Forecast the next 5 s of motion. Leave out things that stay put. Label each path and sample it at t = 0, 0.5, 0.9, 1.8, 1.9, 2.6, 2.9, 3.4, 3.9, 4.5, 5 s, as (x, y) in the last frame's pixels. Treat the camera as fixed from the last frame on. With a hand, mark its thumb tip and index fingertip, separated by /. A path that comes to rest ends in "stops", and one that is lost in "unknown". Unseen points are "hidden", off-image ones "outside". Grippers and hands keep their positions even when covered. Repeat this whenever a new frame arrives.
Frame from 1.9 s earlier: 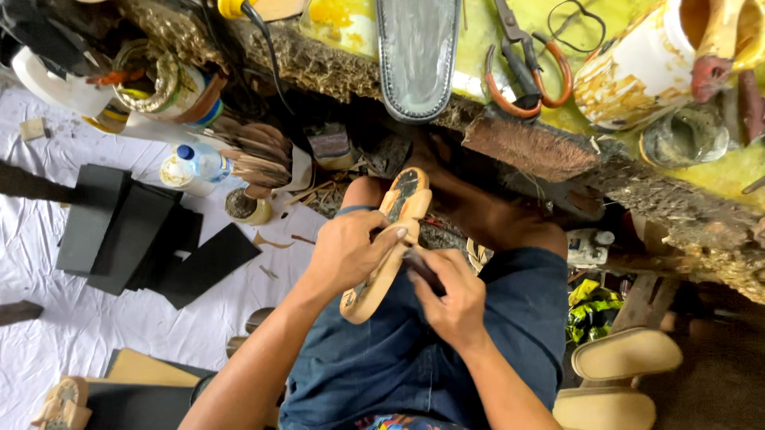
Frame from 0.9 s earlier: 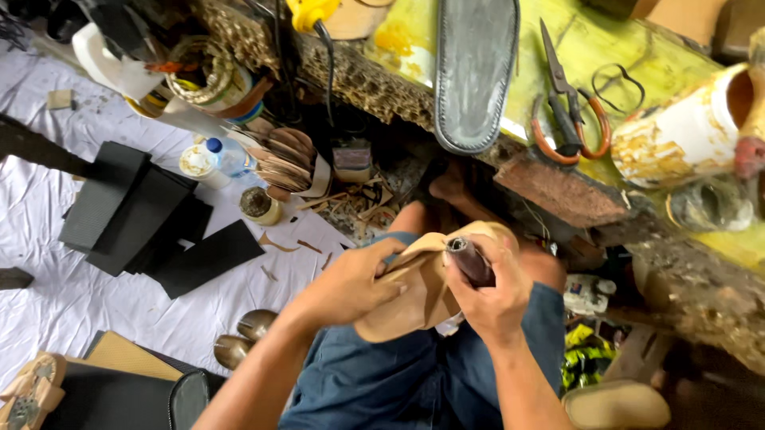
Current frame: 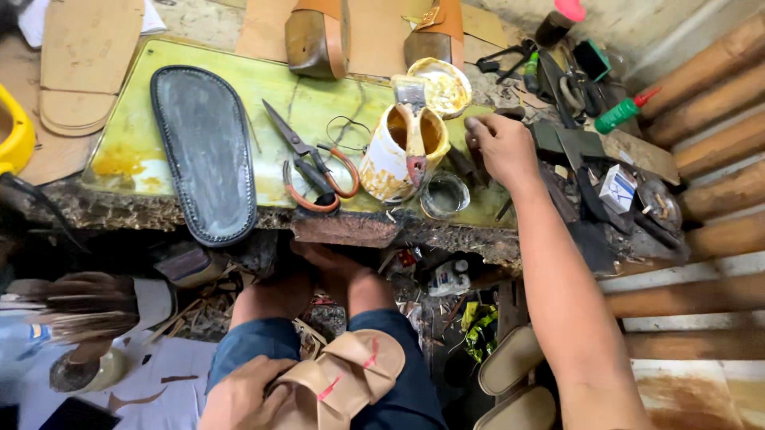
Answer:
tan cross-strap sandal: (341, 380) (340, 380) (299, 405) stops
dark sandpaper roll: (476, 134) (449, 162) (449, 162) (449, 162) (449, 162) (449, 162) (449, 162) (449, 162) (449, 162) (529, 143) (432, 339)
maroon sandpaper sheet with printed backing: hidden (523, 130) (348, 381) (327, 422) outside (350, 418) (361, 408) (384, 380) (374, 310) (350, 319) (399, 336)
left hand: (292, 390)/(295, 364) (304, 388)/(304, 350) (338, 364)/(345, 352) outside/(298, 395) outside/(308, 419) (329, 429)/(321, 377) (356, 422)/(348, 383) (377, 371)/(374, 343) (356, 312)/(352, 270) (337, 324)/(331, 301) (398, 352)/(386, 328)
right hand: (474, 124)/(473, 125) (509, 151)/(517, 146) (348, 402)/(364, 398) (351, 376)/(351, 367) (349, 388)/(349, 382) (377, 404)/(369, 388) (375, 380)/(380, 387) (402, 389)/(397, 385) (493, 235)/(472, 231) (506, 169)/(518, 161) (436, 353)/(432, 335)

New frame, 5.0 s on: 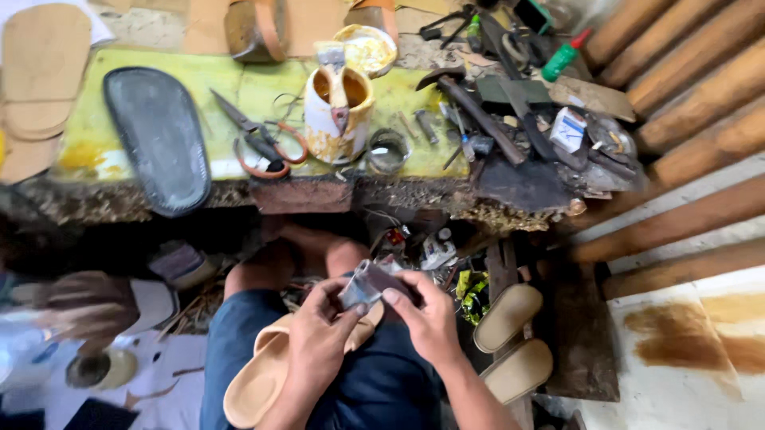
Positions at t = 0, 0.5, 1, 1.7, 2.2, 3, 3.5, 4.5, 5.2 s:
dark sandpaper roll: (385, 282) (355, 308) (366, 313) (367, 315) (347, 313) (342, 323) (344, 325) (354, 310) (370, 326)
maroon sandpaper sheet with printed backing: (361, 288) (369, 282) (381, 289) (368, 294) (360, 295) (348, 305) (354, 307) (363, 311) hidden
left hand: (361, 302)/(349, 283) (357, 326)/(336, 278) (340, 321)/(356, 294) (368, 315)/(353, 281) (352, 304)/(357, 299) (357, 313)/(338, 302) (351, 320)/(351, 298) (345, 309)/(345, 301) (285, 306)/(285, 278)
right hand: (389, 294)/(389, 281) (359, 323)/(356, 301) (367, 326)/(373, 304) (366, 333)/(368, 306) (385, 295)/(387, 257) (357, 302)/(355, 296) (365, 295)/(355, 286) (354, 321)/(350, 305) (368, 320)/(365, 308)

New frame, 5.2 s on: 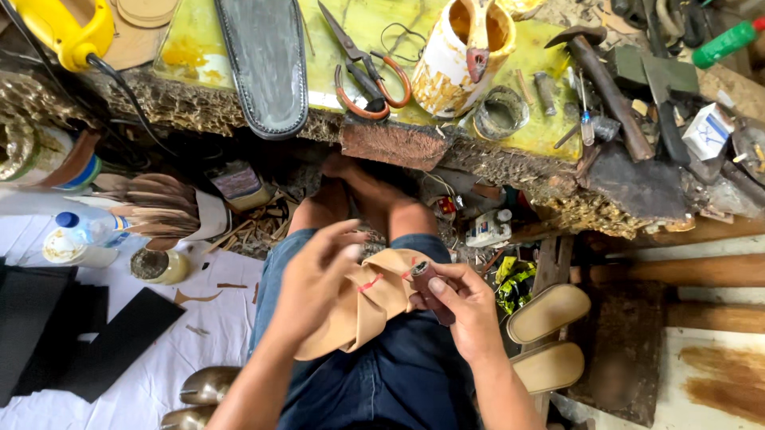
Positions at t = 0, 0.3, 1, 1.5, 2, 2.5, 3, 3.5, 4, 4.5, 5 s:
tan cross-strap sandal: (365, 301) (365, 301) (365, 301) (312, 258) (319, 251) (356, 250) (360, 257) (359, 261) (359, 260) (346, 268) (337, 303)
dark sandpaper roll: (433, 293) (472, 294) (452, 314) (388, 313) (349, 318) (373, 294) (380, 295) (385, 310) (373, 296) (414, 285) (417, 290)
left hand: (359, 254)/(360, 225) (259, 328)/(257, 305) (314, 302)/(295, 259) (278, 284)/(286, 258) (309, 281)/(303, 260) (343, 282)/(345, 260) (351, 290)/(356, 265) (349, 283)/(349, 262) (347, 284)/(346, 262) (319, 273)/(330, 245) (316, 298)/(327, 263)
right hand: (433, 286)/(430, 273) (464, 295)/(470, 264) (453, 309)/(449, 287) (387, 307)/(376, 287) (346, 323)/(337, 311) (370, 295)/(375, 288) (375, 295)/(379, 293) (371, 302)/(374, 303) (369, 295)/(372, 293) (413, 267)/(409, 260) (416, 285)/(409, 269)

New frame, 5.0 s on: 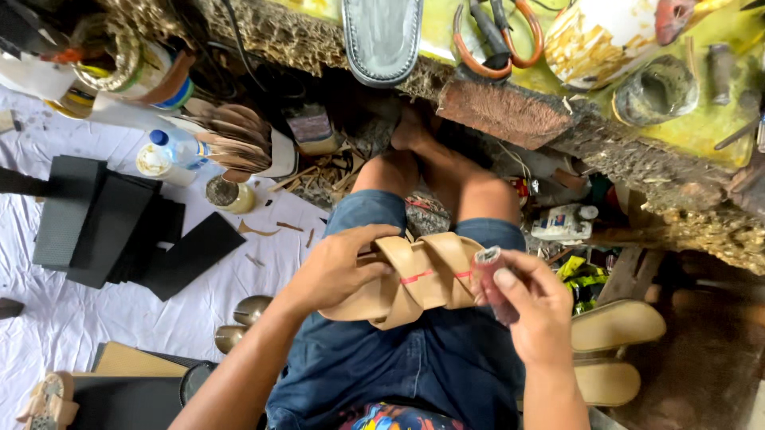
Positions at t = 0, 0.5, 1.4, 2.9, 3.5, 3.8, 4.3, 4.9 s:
tan cross-strap sandal: (406, 279) (441, 265) (436, 266) (421, 257) (436, 258) (440, 256) (428, 268) (412, 293)
dark sandpaper roll: (497, 285) (544, 236) (521, 268) (453, 221) (468, 201) (465, 206) (465, 225) (488, 265)
left hand: (385, 268)/(401, 234) (416, 261)/(427, 253) (404, 249)/(402, 231) (402, 214)/(405, 221) (399, 264)/(422, 228) (410, 224)/(416, 215) (416, 240)/(420, 247) (371, 349)/(378, 351)
right hand: (499, 281)/(492, 261) (555, 224)/(549, 208) (529, 252)/(520, 238) (442, 222)/(439, 207) (470, 200)/(469, 188) (460, 209)/(462, 195) (458, 226)/(455, 212) (492, 254)/(483, 242)

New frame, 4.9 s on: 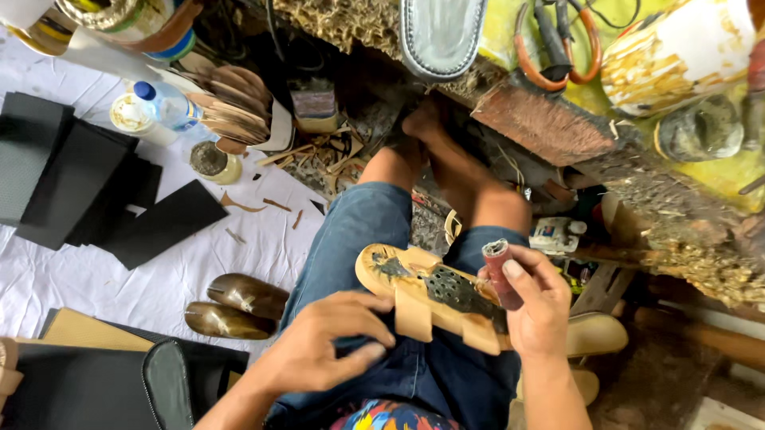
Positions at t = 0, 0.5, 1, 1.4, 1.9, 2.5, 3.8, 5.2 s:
tan cross-strap sandal: (433, 299) (430, 305) (444, 302) (450, 304) (453, 304) (467, 253) (471, 291) (499, 321)
dark sandpaper roll: (503, 275) (499, 284) (575, 288) (564, 303) (571, 306) (570, 286) (581, 305) (537, 291)
left hand: (385, 354)/(392, 357) (363, 306)/(397, 251) (381, 304)/(411, 275) (387, 302)/(412, 287) (391, 299)/(419, 263) (416, 248)/(443, 210) (437, 279)/(442, 252) (476, 357)/(476, 301)
right hand: (510, 265)/(500, 250) (505, 277)/(498, 261) (588, 282)/(588, 267) (577, 295)/(575, 280) (585, 297)/(581, 283) (590, 281)/(586, 268) (598, 299)/(598, 281) (524, 301)/(533, 268)

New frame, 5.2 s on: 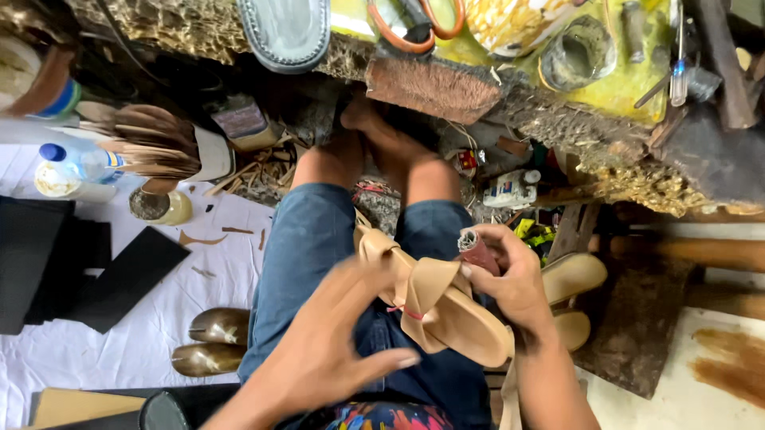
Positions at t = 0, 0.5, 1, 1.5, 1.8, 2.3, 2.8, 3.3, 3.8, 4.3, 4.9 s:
tan cross-strap sandal: (430, 299) (434, 293) (412, 266) (415, 268) (415, 270) (415, 272) (416, 273) (415, 267) (408, 263) (416, 279) (415, 282)
dark sandpaper roll: (479, 256) (504, 290) (489, 243) (471, 242) (449, 247) (462, 241) (456, 242) (484, 227) (468, 217) (449, 241) (443, 255)
left hand: (410, 341)/(405, 285) (438, 265)/(445, 249) (422, 239)/(425, 237) (421, 236)/(433, 227) (425, 234)/(437, 226) (421, 235)/(434, 227) (424, 235)/(438, 229) (426, 232)/(436, 222) (411, 233)/(398, 238) (419, 238)/(403, 245) (424, 235)/(411, 249)
right hand: (468, 269)/(472, 234) (475, 315)/(496, 265) (474, 263)/(474, 231) (461, 248)/(451, 232) (445, 249)/(443, 241) (453, 243)/(455, 236) (455, 244)/(451, 241) (469, 231)/(468, 214) (454, 219)/(457, 201) (446, 240)/(441, 226) (438, 258)/(438, 256)

